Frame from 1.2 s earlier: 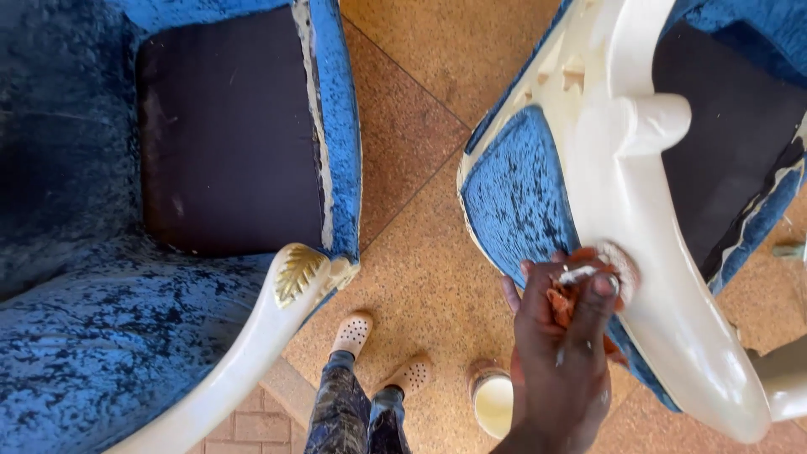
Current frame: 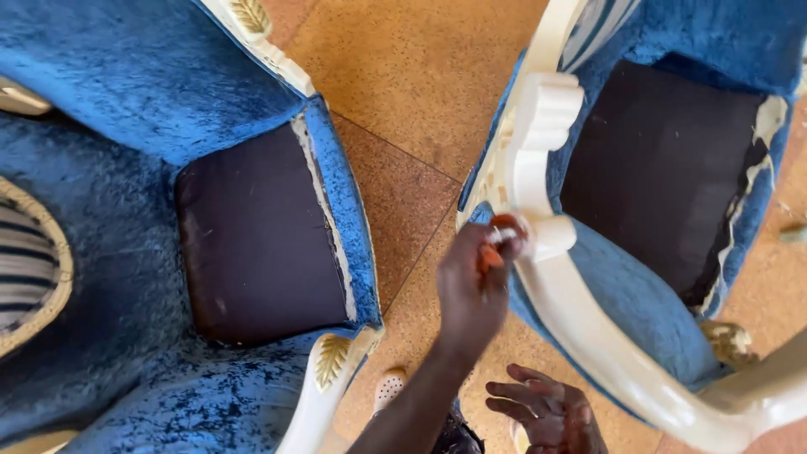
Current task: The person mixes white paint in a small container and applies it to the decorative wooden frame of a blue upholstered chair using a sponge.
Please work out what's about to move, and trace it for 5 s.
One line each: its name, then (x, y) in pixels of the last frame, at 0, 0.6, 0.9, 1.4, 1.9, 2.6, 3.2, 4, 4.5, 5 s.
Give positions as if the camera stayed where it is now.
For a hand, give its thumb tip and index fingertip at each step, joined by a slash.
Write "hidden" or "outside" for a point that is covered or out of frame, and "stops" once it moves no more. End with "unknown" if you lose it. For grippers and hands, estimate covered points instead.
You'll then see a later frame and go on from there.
orange paint-stained sponge cloth: (503, 241) (509, 242) (579, 236) (545, 152) (583, 133) (476, 127) (466, 120) (499, 141) (476, 161) (538, 38)
left hand: (513, 246)/(512, 234) (528, 274)/(529, 251) (585, 287)/(589, 255) (547, 183)/(569, 162) (580, 184)/(606, 150) (496, 134)/(501, 124) (483, 114)/(489, 116) (504, 149)/(504, 147) (485, 193)/(500, 168) (547, 62)/(543, 53)
right hand: (586, 404)/(533, 383) outside/(758, 248) (795, 267)/(706, 242) (726, 197)/(633, 188) (706, 156)/(626, 149) (734, 100)/(637, 101) (720, 58)/(636, 76) (675, 59)/(622, 77) (737, 102)/(640, 104) (765, 124)/(648, 124)

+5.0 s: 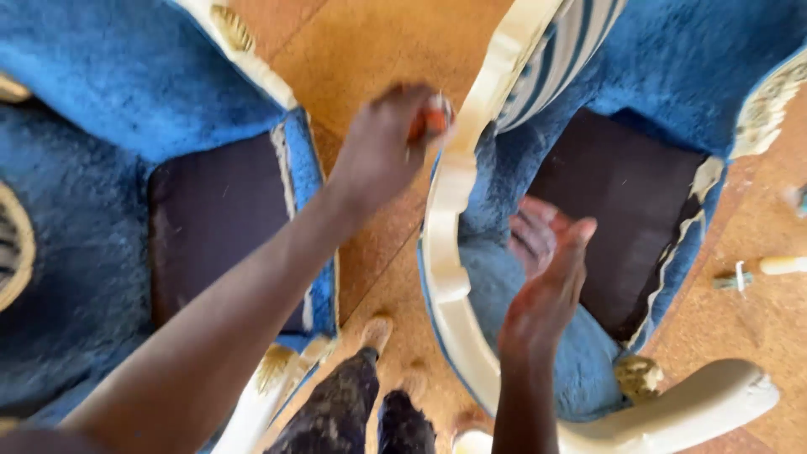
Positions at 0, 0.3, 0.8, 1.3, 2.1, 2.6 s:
orange paint-stained sponge cloth: (431, 120) (437, 180) (381, 254) outside outside outside
left hand: (439, 140)/(436, 132) (441, 181)/(441, 183) (383, 252)/(387, 249) outside/(380, 445) outside outside
right hand: (585, 223)/(520, 202) (586, 236)/(519, 210) (578, 321)/(503, 278) outside outside outside

